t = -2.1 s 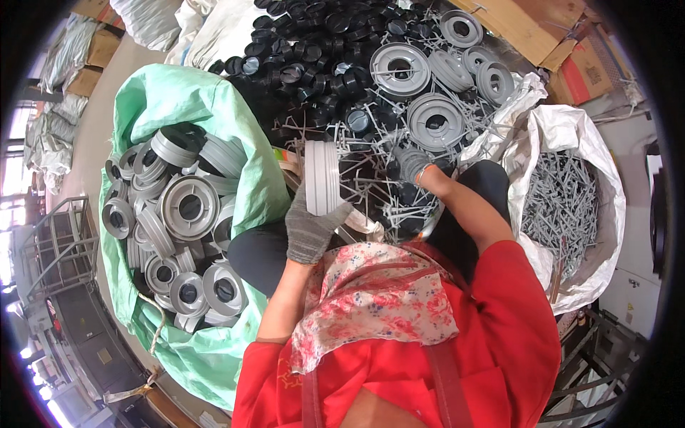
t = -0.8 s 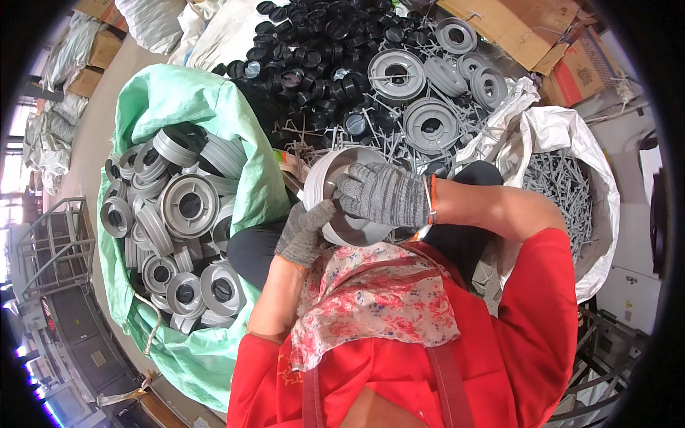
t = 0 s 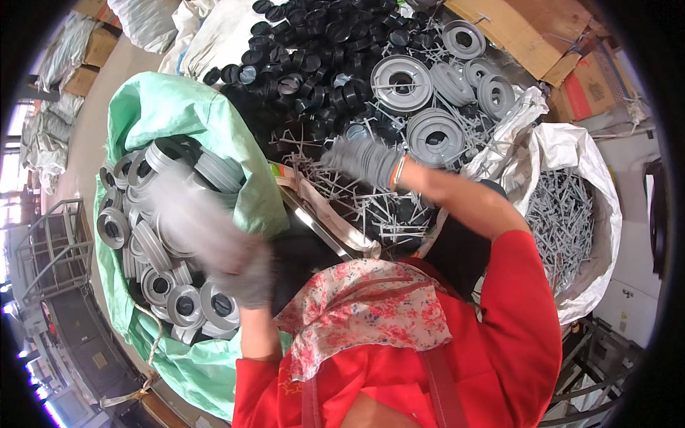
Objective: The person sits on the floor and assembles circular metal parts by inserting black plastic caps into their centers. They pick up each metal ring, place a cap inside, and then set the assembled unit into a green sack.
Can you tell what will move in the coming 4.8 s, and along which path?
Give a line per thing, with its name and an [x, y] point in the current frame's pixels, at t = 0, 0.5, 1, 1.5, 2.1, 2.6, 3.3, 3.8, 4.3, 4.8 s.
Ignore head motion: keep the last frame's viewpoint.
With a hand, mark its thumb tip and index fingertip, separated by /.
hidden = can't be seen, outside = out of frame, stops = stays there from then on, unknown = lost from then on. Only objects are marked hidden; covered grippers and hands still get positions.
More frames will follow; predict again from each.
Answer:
grey ribbed ring: [401, 83] [366, 160] [312, 191] [343, 181] [349, 200] [330, 189] [253, 200] [116, 223] stops
grey ribbed ring: hidden [400, 91] [400, 91] [400, 91] [400, 91] [400, 91] [400, 91] [390, 93] [352, 181] [354, 201]
black plastic cap: hidden hidden [354, 98] [349, 178] [352, 206] [347, 197] hidden hidden hidden hidden
black plastic cap: hidden hidden hidden hidden hidden hidden hidden hidden [362, 178] [361, 195]
left hand: [256, 238]/[217, 234] [363, 227]/[359, 185] [320, 207]/[311, 199] [324, 196]/[330, 181] [331, 222]/[340, 197] [348, 226]/[335, 205] [303, 236]/[269, 215] [319, 201]/[304, 176] [345, 195]/[340, 182] [341, 219]/[338, 193]
right hand: [336, 157]/[342, 150] [394, 188]/[386, 176] [346, 107]/[360, 106] [346, 171]/[344, 151] [367, 221]/[342, 205] [350, 222]/[354, 182] [342, 174]/[342, 173] [385, 116]/[389, 116] [367, 194]/[366, 165] [370, 194]/[367, 169]

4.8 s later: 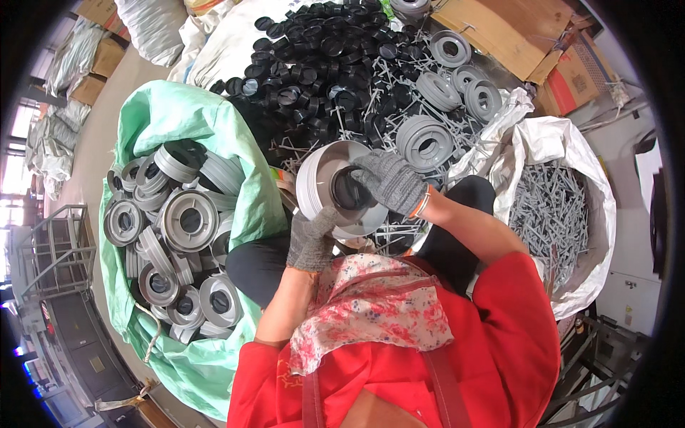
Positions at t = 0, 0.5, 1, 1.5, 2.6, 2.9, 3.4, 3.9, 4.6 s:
grey ribbed ring: [342, 189] [344, 206] [324, 191] [178, 215] [183, 232] stops
grey ribbed ring: [425, 143] [425, 143] [425, 143] [423, 144] [339, 195] [329, 201] [318, 211] [325, 213] [324, 212]
grey ribbed ring: hidden hidden hidden hidden [367, 195] [357, 198] [347, 205] stops
black plastic cap: [351, 188] [350, 207] [337, 195] hidden hidden hidden hidden hidden hidden
left hand: [331, 205]/[329, 186] [321, 220]/[333, 197] [342, 227]/[331, 203] [243, 219]/[190, 208] [340, 207]/[338, 196] [323, 200]/[330, 195] [312, 198]/[319, 196] [333, 215]/[325, 196] [329, 211]/[326, 198]
right hand: [359, 186]/[356, 165] [356, 231]/[334, 190] [340, 216]/[344, 178] [424, 131]/[417, 117] [369, 187]/[364, 190] [358, 202]/[356, 199] [355, 208]/[357, 210] [358, 201]/[363, 205] [356, 210]/[360, 212]

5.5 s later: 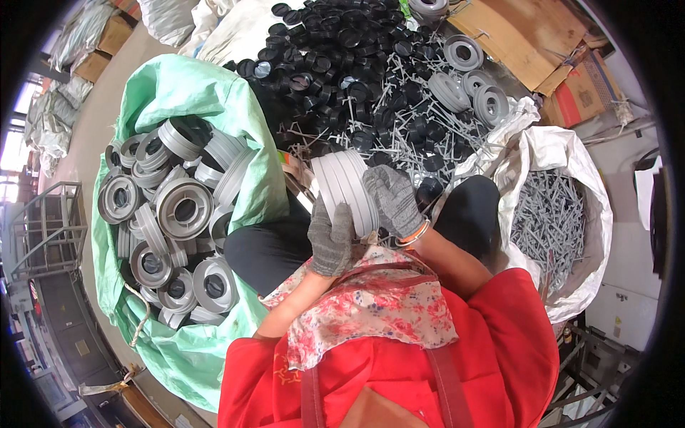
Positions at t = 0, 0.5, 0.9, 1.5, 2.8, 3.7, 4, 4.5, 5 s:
grey ribbed ring: [332, 196] [333, 196] [338, 196] [333, 195] [330, 191] [293, 202] [143, 215] [193, 308] [193, 308]
grey ribbed ring: [361, 192] [362, 192] [367, 190] [361, 189] [422, 186] [422, 186] [418, 188] [333, 186] [350, 183]
black plastic cap: hidden hidden hidden hidden [340, 191] [193, 209] [147, 217] [195, 309] [195, 309]
black plastic cap: hidden hidden hidden hidden hidden hidden hidden [364, 139] [352, 181]
left hand: [341, 207]/[332, 189] [348, 206]/[339, 188] [361, 227]/[340, 198] [342, 203]/[334, 187] [321, 210]/[324, 193] [323, 238]/[293, 214] [254, 209]/[210, 191] [318, 196]/[317, 187] [331, 200]/[336, 187]
right hand: [367, 178]/[365, 180] [368, 174]/[367, 181] [366, 175]/[362, 180] [367, 190]/[366, 194] [345, 212]/[337, 167] [352, 208]/[350, 215] [432, 172]/[433, 167] [383, 166]/[371, 154] [355, 196]/[351, 152]

